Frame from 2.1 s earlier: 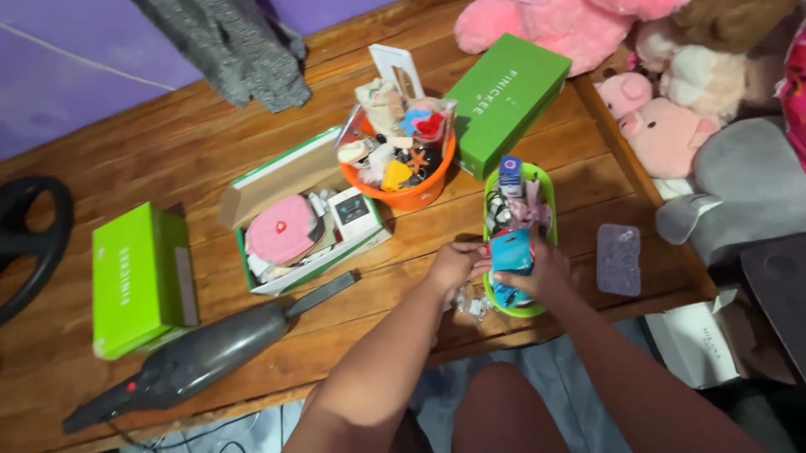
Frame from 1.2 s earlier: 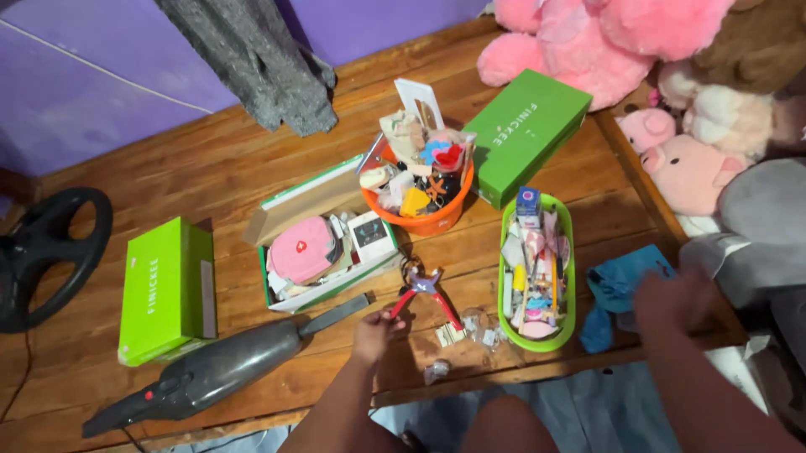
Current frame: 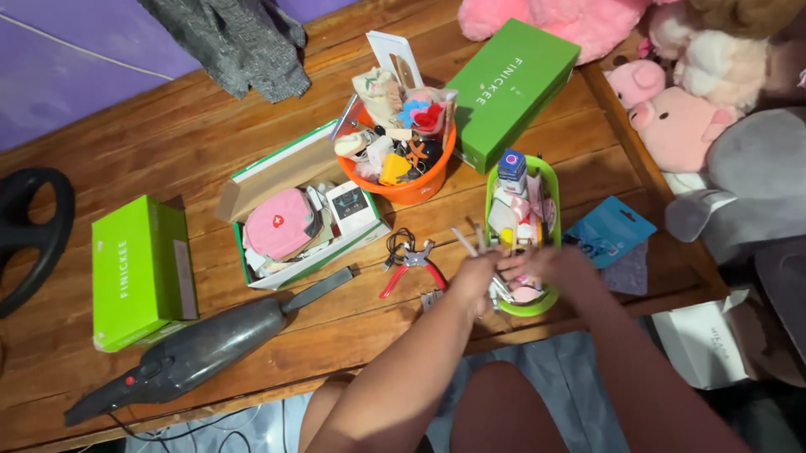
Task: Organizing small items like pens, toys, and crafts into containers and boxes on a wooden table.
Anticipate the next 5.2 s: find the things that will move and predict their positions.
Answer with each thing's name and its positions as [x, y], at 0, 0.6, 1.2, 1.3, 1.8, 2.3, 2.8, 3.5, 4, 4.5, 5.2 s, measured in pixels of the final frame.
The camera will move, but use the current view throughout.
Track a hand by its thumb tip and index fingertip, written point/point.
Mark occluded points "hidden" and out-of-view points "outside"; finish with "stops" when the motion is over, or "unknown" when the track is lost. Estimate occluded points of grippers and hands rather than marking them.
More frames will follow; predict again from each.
bunch of pens and pencils: [485, 262] [461, 269] [451, 266] [456, 270] [473, 266] [456, 277] [492, 262] [445, 270] [475, 259] [439, 269] [420, 252]
black pen: hidden hidden hidden hidden [551, 145] [551, 145] [551, 145] [551, 145] [487, 255] hidden hidden
thin wooden stick: [520, 258] [520, 258] [520, 258] [520, 258] [520, 258] [520, 258] [520, 258] [520, 258] [520, 258] [526, 252] [436, 240]
left hand: [501, 252]/[505, 250] [473, 250]/[480, 246] [462, 246]/[468, 241] [471, 251]/[477, 248] [483, 251]/[499, 248] [470, 260]/[476, 258] [500, 240]/[514, 239] [463, 252]/[475, 253] [492, 244]/[492, 247] [455, 247]/[453, 252] [442, 241]/[448, 231]
right hand: [529, 268]/[524, 265] [538, 251]/[550, 249] [538, 250]/[557, 245] [544, 247]/[557, 241] [499, 290]/[501, 283] [548, 259]/[560, 252] [514, 281]/[515, 278] [582, 180]/[599, 185] [499, 280]/[503, 280] [535, 285]/[524, 289] [484, 272]/[475, 270]

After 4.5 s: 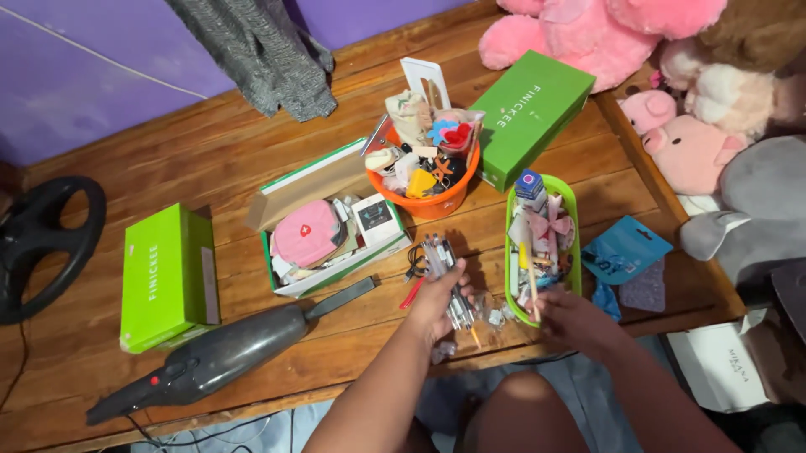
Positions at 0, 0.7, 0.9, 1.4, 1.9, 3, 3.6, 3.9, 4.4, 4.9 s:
bunch of pens and pencils: [447, 283] [430, 264] [420, 262] [400, 265] [378, 258] [387, 317] [488, 261] [481, 255] [431, 243] [364, 224]
thin wooden stick: [530, 269] [447, 252] [434, 243] [467, 193] [451, 208] hidden hidden hidden hidden hidden
small yellow highlighter: [523, 258] [523, 258] [523, 258] [523, 258] [523, 258] [523, 258] [533, 248] [528, 252] [471, 247] [463, 241]
left hand: [463, 262]/[460, 267] [451, 254]/[457, 246] [438, 243]/[441, 237] [406, 241]/[418, 239] [392, 240]/[398, 240] [406, 304]/[409, 298] [517, 247]/[513, 255] [507, 247]/[502, 258] [460, 224]/[465, 234] [369, 192]/[379, 200]
right hand: [539, 303]/[528, 306] [490, 287]/[481, 284] [493, 278]/[479, 270] [550, 166]/[535, 163] [529, 166]/[514, 169] [547, 264]/[541, 239] [551, 257]/[549, 247] [542, 266]/[531, 245] [480, 260]/[489, 239] [492, 247]/[487, 240]

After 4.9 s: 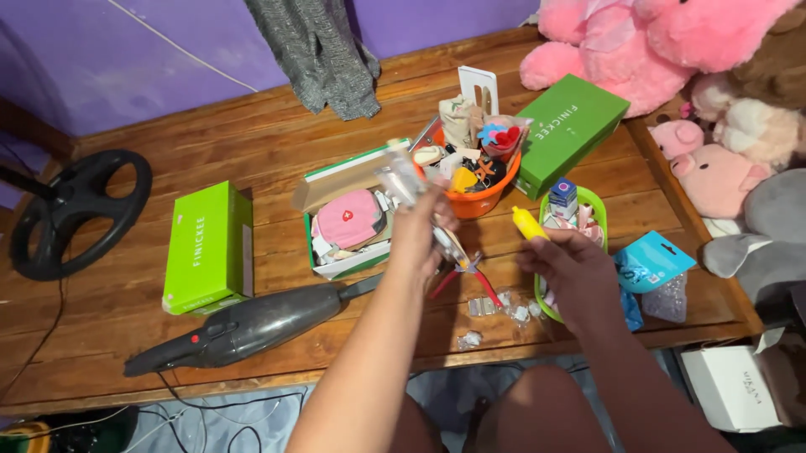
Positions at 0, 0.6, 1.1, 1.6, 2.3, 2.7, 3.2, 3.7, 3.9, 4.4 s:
bunch of pens and pencils: [424, 209] [456, 219] [453, 220] [446, 218] [426, 209] [433, 211] [434, 235] [430, 228] [430, 223] [413, 221]
small yellow highlighter: [528, 225] [499, 222] [505, 224] [503, 229] [492, 225] [482, 235] [471, 230] [460, 230] [455, 228] [428, 217]
left hand: [433, 179]/[440, 188] [484, 200]/[507, 196] [476, 202]/[502, 196] [482, 216]/[473, 240] [458, 194]/[474, 184] [468, 196]/[484, 201] [434, 207]/[456, 214] [467, 217]/[463, 225] [460, 209]/[455, 218] [443, 208]/[440, 210]
right hand: [542, 241]/[537, 235] [523, 237]/[510, 229] [520, 242]/[525, 217] [517, 242]/[526, 210] [522, 230]/[509, 225] [501, 242]/[498, 224] [506, 222]/[487, 240] [489, 236]/[492, 225] [510, 217]/[480, 215] [476, 248]/[485, 236]

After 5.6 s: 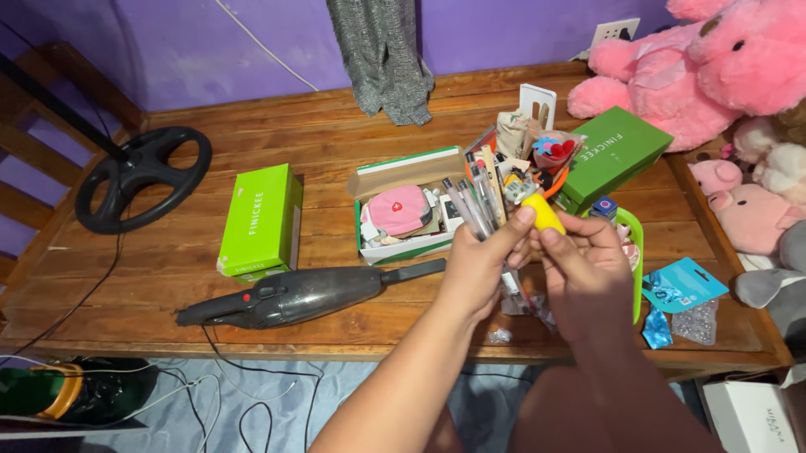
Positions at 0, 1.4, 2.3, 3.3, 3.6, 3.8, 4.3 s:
bunch of pens and pencils: [492, 220] [474, 258] [441, 277] [406, 310] [424, 306] [445, 312] [478, 262]
small yellow highlighter: [542, 214] [539, 314] stops
cream fabric pencil case: [515, 135] [515, 135] [547, 100] [460, 311] [467, 321] [471, 329] [456, 322]
left hand: [528, 210]/[534, 217] [482, 239]/[490, 236] [449, 261]/[450, 260] [427, 316]/[417, 310] [425, 320]/[426, 306] [436, 329]/[433, 322] [473, 286]/[473, 275]
right hand: [555, 236]/[562, 219] [529, 304]/[538, 304] [586, 84]/[588, 74] [487, 308]/[487, 301] [502, 325]/[498, 309] [507, 324]/[511, 319] [482, 285]/[481, 281]

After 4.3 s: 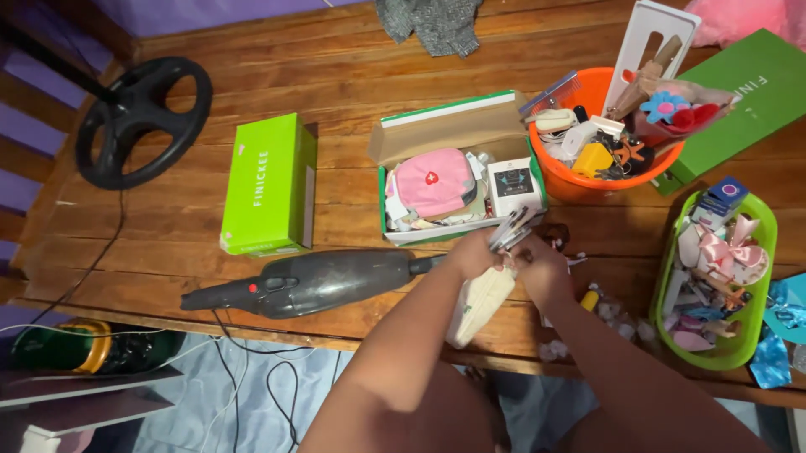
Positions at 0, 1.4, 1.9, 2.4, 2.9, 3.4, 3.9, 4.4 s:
bunch of pens and pencils: [511, 230] [457, 287] [411, 282] [463, 238] [443, 306] [453, 302] stops
cream fabric pencil case: [481, 302] [477, 320] [471, 304] [477, 311] [477, 311] [462, 309] [465, 306] [458, 309]
left hand: [503, 259]/[504, 245] [448, 306]/[449, 289] [427, 300]/[419, 287] [481, 258]/[471, 234] [433, 337]/[439, 328] [438, 325]/[434, 319] [433, 320]/[432, 315] [437, 315]/[434, 310]
right hand: [515, 258]/[514, 254] [491, 325]/[481, 313] [508, 318]/[505, 290] [465, 288]/[460, 258] [483, 313]/[475, 305] [488, 313]/[477, 295] [473, 309]/[457, 290] [487, 319]/[466, 307]

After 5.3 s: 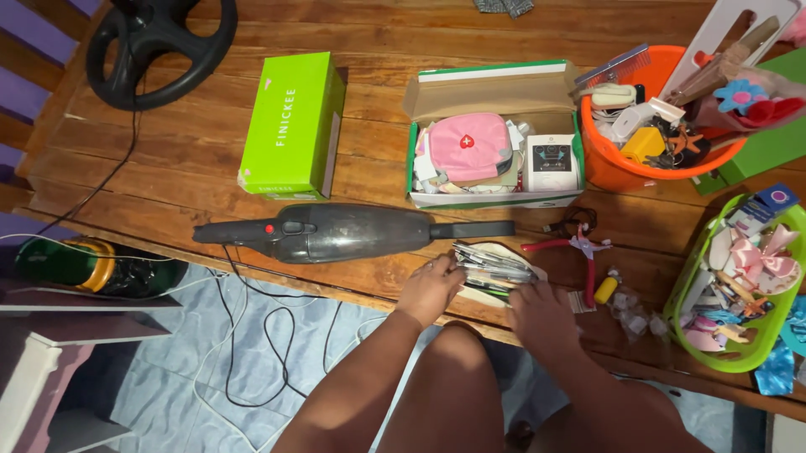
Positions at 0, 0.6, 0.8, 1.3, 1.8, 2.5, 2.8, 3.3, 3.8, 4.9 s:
bunch of pens and pencils: [492, 262] [506, 270] [513, 270] [500, 283] [496, 281] [488, 278] [497, 286] [510, 280] [521, 281] [498, 285]
cream fabric pencil case: [496, 274] [514, 280] [516, 281] [503, 286] [506, 289] [490, 282] [511, 288] [513, 286] [507, 285] [512, 291]
left hand: [460, 286]/[463, 277] [480, 293]/[486, 272] [516, 300]/[523, 269] [519, 314]/[537, 292] [471, 304]/[468, 289] [459, 260]/[460, 257] [459, 262]/[460, 262] [481, 270]/[452, 245] [533, 294]/[537, 285] [568, 301]/[573, 291]
right hand: [505, 313]/[512, 301] [560, 310]/[558, 295] [562, 308]/[560, 295] [549, 294]/[544, 269] [527, 277]/[527, 275] [526, 275]/[532, 272] [486, 318]/[484, 277] [572, 309]/[569, 299] [555, 295]/[554, 289] [564, 301]/[570, 297]

